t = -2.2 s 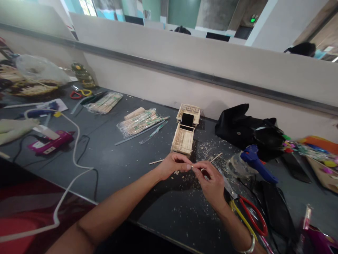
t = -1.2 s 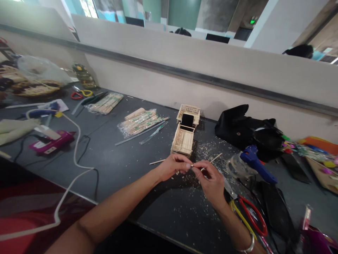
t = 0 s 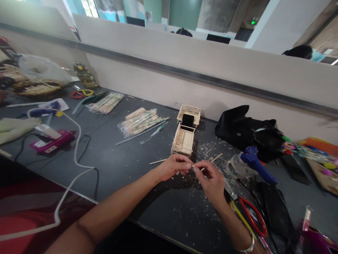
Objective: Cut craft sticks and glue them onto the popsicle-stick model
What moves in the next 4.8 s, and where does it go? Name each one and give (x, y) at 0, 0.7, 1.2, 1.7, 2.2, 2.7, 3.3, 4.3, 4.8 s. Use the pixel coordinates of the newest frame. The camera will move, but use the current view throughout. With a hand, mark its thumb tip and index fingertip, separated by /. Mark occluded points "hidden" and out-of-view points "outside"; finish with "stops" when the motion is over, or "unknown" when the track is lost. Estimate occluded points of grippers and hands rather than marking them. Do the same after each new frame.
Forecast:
blue hot glue gun: (256, 162) (256, 162) (256, 162) (256, 162) (256, 162) (259, 161) (213, 177) stops
small wooden stick piece: (192, 166) (191, 167) (191, 164) (190, 162) (183, 149) (181, 148) (185, 154) stops
left hand: (194, 166)/(193, 166) (194, 169)/(191, 169) (192, 165)/(190, 166) (190, 162)/(190, 161) (184, 151)/(181, 154) (181, 149)/(180, 151) (186, 156)/(185, 158) stops
right hand: (195, 167)/(194, 169) (194, 168)/(192, 172) (195, 167)/(194, 162) (195, 167)/(192, 162) (257, 162)/(277, 151) (251, 167)/(250, 163) (212, 181)/(198, 181) (208, 180)/(198, 183) (208, 179)/(199, 185)

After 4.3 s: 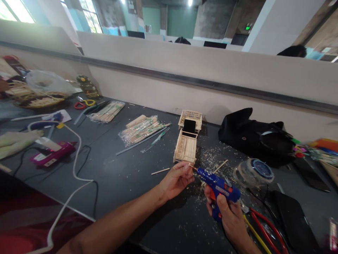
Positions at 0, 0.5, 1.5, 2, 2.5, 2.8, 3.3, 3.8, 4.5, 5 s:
blue hot glue gun: (219, 188) (218, 188) (218, 188) (219, 188) (255, 179) (274, 175) (267, 170) (270, 177) stops
small wooden stick piece: (189, 164) (189, 163) (189, 163) (189, 163) (188, 161) (184, 157) (180, 152) (183, 155) (187, 161) (192, 167)
small wooden stick piece: hidden hidden hidden hidden hidden hidden hidden (190, 179) (201, 176) (199, 178)
left hand: (190, 166)/(189, 169) (191, 167)/(188, 170) (190, 166)/(188, 171) (190, 165)/(189, 167) (189, 163)/(187, 166) (185, 159)/(182, 162) (182, 156)/(179, 159) (185, 158)/(182, 159) (189, 163)/(186, 165) (192, 170)/(191, 169)

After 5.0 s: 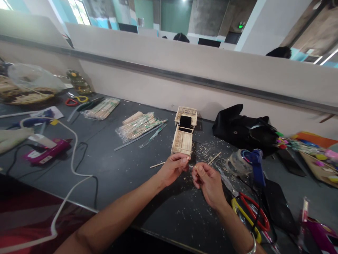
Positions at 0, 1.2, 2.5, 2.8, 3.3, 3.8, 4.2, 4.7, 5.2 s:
small wooden stick piece: (189, 158) (188, 157) (190, 160) (191, 163) (193, 166) stops
left hand: (189, 160)/(187, 160) (188, 159)/(187, 159) (190, 162)/(190, 162) (192, 164)/(192, 164) (193, 165)/(192, 165) stops

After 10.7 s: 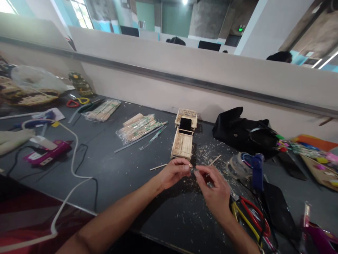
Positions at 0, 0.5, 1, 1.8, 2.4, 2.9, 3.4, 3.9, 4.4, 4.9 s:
blue hot glue gun: (256, 166) (256, 166) (256, 166) (256, 166) (256, 166) (256, 166) (282, 177) (226, 182) (219, 182) (216, 183)
small wooden stick piece: (191, 169) (193, 171) (193, 172) (193, 171) (188, 161) (187, 160) (186, 159) (192, 168) (198, 177) (199, 176)
left hand: (191, 168)/(189, 167) (195, 174)/(192, 172) (196, 175)/(193, 174) (194, 175)/(191, 173) (188, 163)/(186, 164) (187, 163)/(185, 163) (185, 160)/(184, 161) (191, 169)/(189, 169) (200, 180)/(197, 178) (201, 182)/(200, 176)
right hand: (198, 171)/(195, 170) (198, 173)/(195, 173) (198, 173)/(194, 176) (198, 173)/(194, 174) (233, 176)/(234, 185) (247, 166)/(274, 163) (256, 165)/(253, 165) (207, 179)/(209, 186) (201, 177)/(205, 180) (203, 178)/(203, 179)

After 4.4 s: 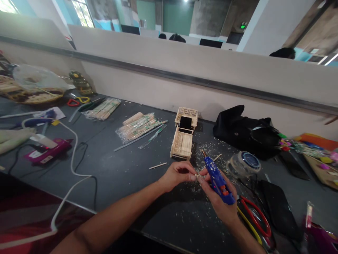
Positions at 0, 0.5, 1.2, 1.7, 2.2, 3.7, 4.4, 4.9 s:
blue hot glue gun: (218, 181) (215, 182) (220, 181) (214, 187) (213, 189) (213, 188) (213, 188) (271, 180)
small wooden stick piece: (197, 176) (198, 175) (190, 167) (186, 161) stops
left hand: (199, 179)/(196, 177) (200, 181)/(199, 175) (191, 168)/(188, 167) (186, 164)/(184, 164) stops
right hand: (200, 177)/(204, 180) (203, 178)/(203, 179) (205, 179)/(203, 179) (205, 190)/(200, 193) (203, 191)/(201, 197) (201, 190)/(203, 198) (204, 190)/(203, 197) (244, 176)/(252, 178)

